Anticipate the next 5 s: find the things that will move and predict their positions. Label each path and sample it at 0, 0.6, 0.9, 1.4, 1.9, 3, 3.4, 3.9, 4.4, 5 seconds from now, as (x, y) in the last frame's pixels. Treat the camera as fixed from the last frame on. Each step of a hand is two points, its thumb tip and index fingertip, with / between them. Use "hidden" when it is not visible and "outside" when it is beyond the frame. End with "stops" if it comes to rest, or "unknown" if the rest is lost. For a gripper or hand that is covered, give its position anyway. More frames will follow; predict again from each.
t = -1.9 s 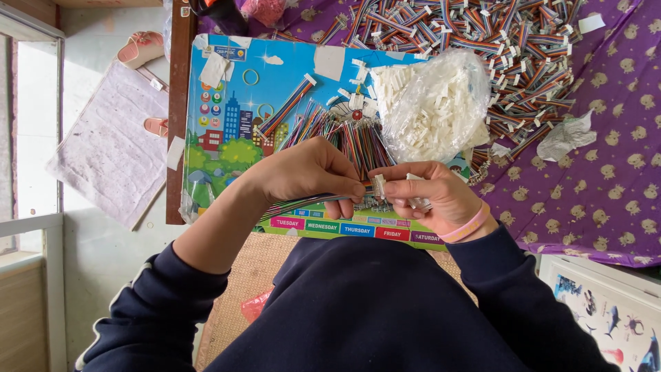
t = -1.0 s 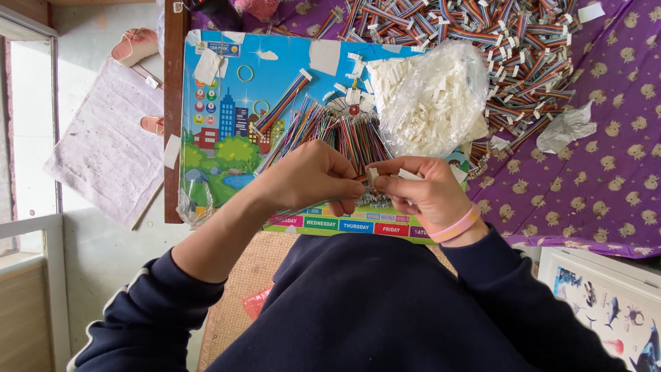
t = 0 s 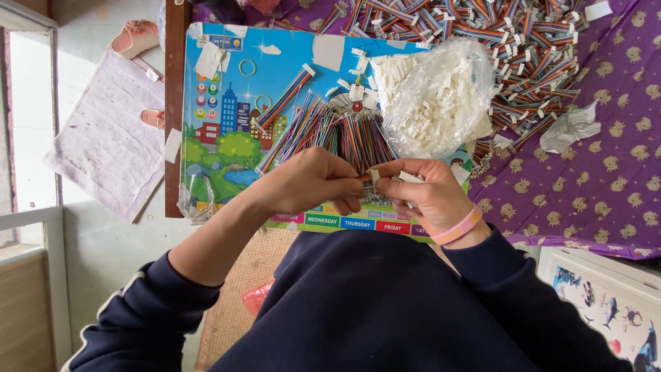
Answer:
rainbow ribbon cable: (315, 196) (310, 194) (312, 197) (331, 182) (323, 173) (257, 99) stops
rainbow ribbon cable: hidden hidden hidden hidden hidden (325, 135) (347, 123) (348, 190) (350, 200) (352, 198)
white plastic connector: (375, 177) (371, 175) (368, 181) (377, 173) (365, 163) (290, 80) stops
handful of white plastic connectors: (410, 179) (411, 181) (405, 185) (411, 176) (401, 168) hidden hidden hidden (416, 157) (415, 155)
left hand: (360, 186)/(363, 205) (358, 181)/(357, 199) (360, 187)/(361, 201) (362, 177)/(356, 195) (360, 169)/(356, 187) (334, 163)/(322, 187) (358, 163)/(351, 187) (375, 155)/(374, 163) (376, 172)/(379, 177) (375, 166)/(375, 177)
right hand: (378, 186)/(374, 177) (376, 182)/(371, 175) (370, 183)/(369, 179) (379, 177)/(378, 173) (368, 169)/(369, 164) (326, 181)/(325, 185) (350, 186)/(353, 189) (383, 147)/(379, 159) (375, 152)/(375, 152) (381, 156)/(377, 160)

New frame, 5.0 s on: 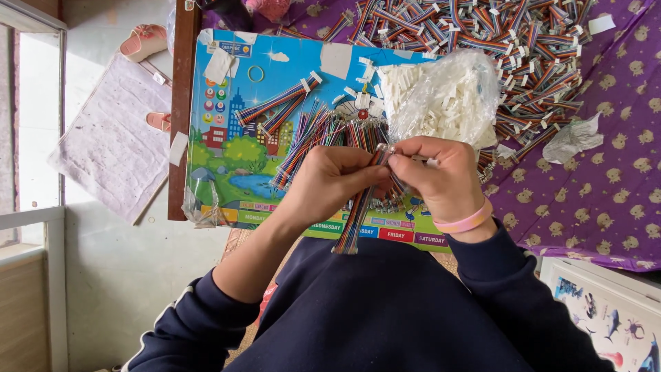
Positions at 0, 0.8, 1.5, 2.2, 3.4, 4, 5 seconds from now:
rainbow ribbon cable: (362, 202) (359, 210) (357, 209) (354, 211) (355, 202) (355, 206) (341, 202)
handful of white plastic connectors: (426, 161) (415, 180) (413, 183) (413, 189) (423, 184) (413, 179) (411, 195)
left hand: (387, 171)/(386, 182) (394, 181)/(386, 191) (384, 181)/(379, 190) (382, 182)/(373, 192) (386, 173)/(380, 186) (389, 163)/(390, 179) (382, 183)/(382, 189)
right hand: (391, 160)/(387, 165) (381, 146)/(374, 156) (385, 139)/(382, 165) (385, 149)/(372, 169) (398, 144)/(394, 169) (380, 136)/(375, 157) (387, 170)/(375, 164)

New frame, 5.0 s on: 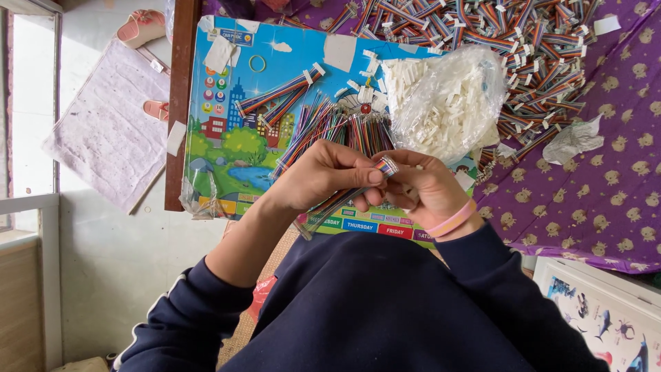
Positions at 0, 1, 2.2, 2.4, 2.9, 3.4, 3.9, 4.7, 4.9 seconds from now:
rainbow ribbon cable: (341, 198) (326, 203) (324, 203) (320, 200) (324, 192) (337, 173) (330, 188) (276, 102) (276, 102)
white plastic connector: hidden (389, 184) (384, 176) (380, 181) (373, 180) (378, 162) (373, 173) (300, 70) (300, 70)
handful of white plastic connectors: (411, 193) (432, 193) (420, 175) (413, 182) (405, 185) (406, 172) (403, 178) (404, 200) (404, 206)
left hand: (383, 181)/(383, 187) (372, 202)/(373, 208) (371, 193)/(367, 204) (372, 196)/(366, 205) (360, 187)/(359, 203) (365, 169)/(354, 184) (361, 177)/(360, 194) (368, 204)/(369, 190) (373, 188)/(366, 190)
right hand: (388, 167)/(376, 161) (398, 191)/(386, 179) (389, 181)/(382, 174) (381, 188)/(378, 180) (368, 184)/(368, 181) (374, 168)/(374, 164) (371, 180)/(372, 174) (401, 168)/(395, 181) (390, 183)/(386, 199)

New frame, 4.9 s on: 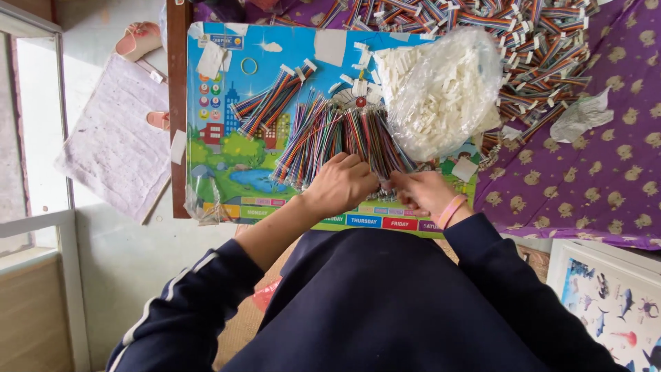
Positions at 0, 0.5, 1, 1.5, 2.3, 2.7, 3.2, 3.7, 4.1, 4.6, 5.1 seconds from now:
rainbow ribbon cable: hidden (367, 142) (365, 149) (357, 123) (350, 142) (362, 193) (357, 194) (360, 188) (357, 199) (340, 194) (335, 195)
handful of white plastic connectors: (403, 196) (404, 209) (404, 195) (403, 181) (408, 193) hidden hidden hidden hidden (421, 162) (422, 164)
left hand: (373, 181)/(366, 183) (369, 181)/(375, 195) (353, 157)/(380, 175) (379, 164)/(378, 180) (339, 71)/(356, 77) (402, 153)/(403, 159) (398, 149)/(399, 153) (384, 145)/(387, 153) (398, 151)/(399, 166) (386, 166)/(388, 174) (388, 180)/(388, 185)
right hand: (390, 174)/(387, 191) (379, 191)/(373, 198) (372, 188)/(378, 200) (367, 184)/(372, 190) (370, 201)/(377, 209) (409, 123)/(394, 130) (405, 132)/(399, 132) (404, 131)/(398, 129) (392, 130)/(386, 132) (403, 142)/(373, 124) (390, 163)/(376, 151)

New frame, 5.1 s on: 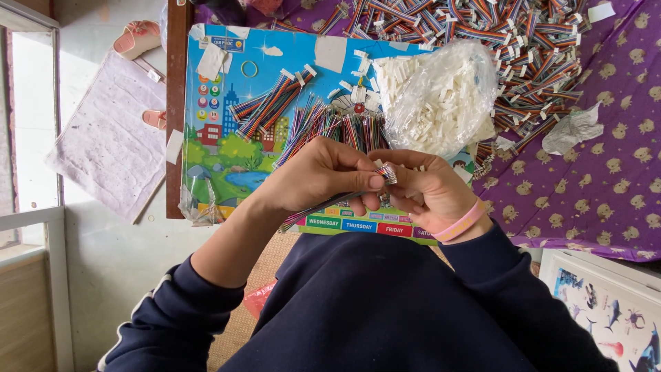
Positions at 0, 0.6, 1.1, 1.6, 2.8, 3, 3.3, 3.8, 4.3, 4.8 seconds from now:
rainbow ribbon cable: (333, 202) (320, 207) (321, 208) (323, 204) hidden hidden (246, 87) stops
rainbow ribbon cable: hidden hidden hidden hidden hidden hidden hidden hidden (386, 145) (388, 114)
white plastic connector: (379, 164) (387, 180) (385, 179) (376, 188) hidden hidden (273, 60) stops
handful of white plastic connectors: (418, 173) (430, 197) (431, 192) (417, 191) hidden hidden hidden hidden (422, 217) hidden
left hand: (385, 187)/(385, 192) (373, 195)/(375, 200) (371, 196)/(372, 203) (371, 198)/(368, 212) (306, 105)/(312, 108) (281, 73)/(267, 64) (354, 150)/(358, 144) (366, 167)/(369, 165) (395, 168)/(405, 177) (396, 161)/(391, 183)
right hand: (387, 170)/(373, 158) (397, 186)/(385, 173) (392, 185)/(384, 174) (375, 191)/(376, 187) (385, 152)/(395, 173) (374, 189)/(388, 197) (384, 190)/(408, 181) (410, 189)/(413, 192) (405, 188)/(397, 187) (393, 187)/(398, 202)

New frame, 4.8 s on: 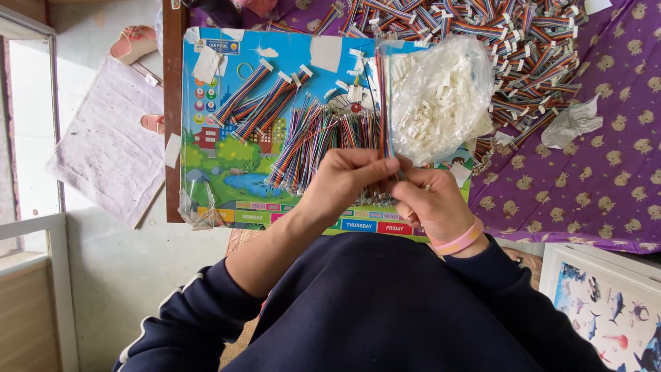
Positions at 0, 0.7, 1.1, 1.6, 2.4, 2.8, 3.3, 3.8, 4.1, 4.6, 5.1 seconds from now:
rainbow ribbon cable: (384, 114) (352, 187) (355, 202) (350, 207) (344, 189) (331, 203) (334, 206) (329, 208) (320, 205) stops
white plastic connector: hidden hidden hidden hidden hidden (397, 151) (381, 167) (382, 181) (387, 186) stops
handful of white plastic connectors: hidden hidden (447, 154) (428, 186) (420, 184) (417, 183) (418, 191) (419, 183) (422, 183) (425, 181) (427, 179)
left hand: (394, 161)/(389, 183) (394, 125)/(392, 132) (398, 163)/(397, 176) (400, 170)/(403, 180) (383, 157)/(386, 167) (375, 179)/(377, 186) (381, 193)/(382, 198) (382, 199)/(385, 210) (375, 203)/(375, 210) stops
right hand: (391, 187)/(397, 201) (397, 163)/(399, 186) (398, 140)/(392, 151) (401, 137)/(395, 147) (413, 121)/(384, 131) (395, 156)/(381, 145) (397, 166)/(385, 159) (390, 194)/(380, 185) (396, 196)/(381, 181) (397, 193)/(385, 183) (396, 191)/(386, 179)

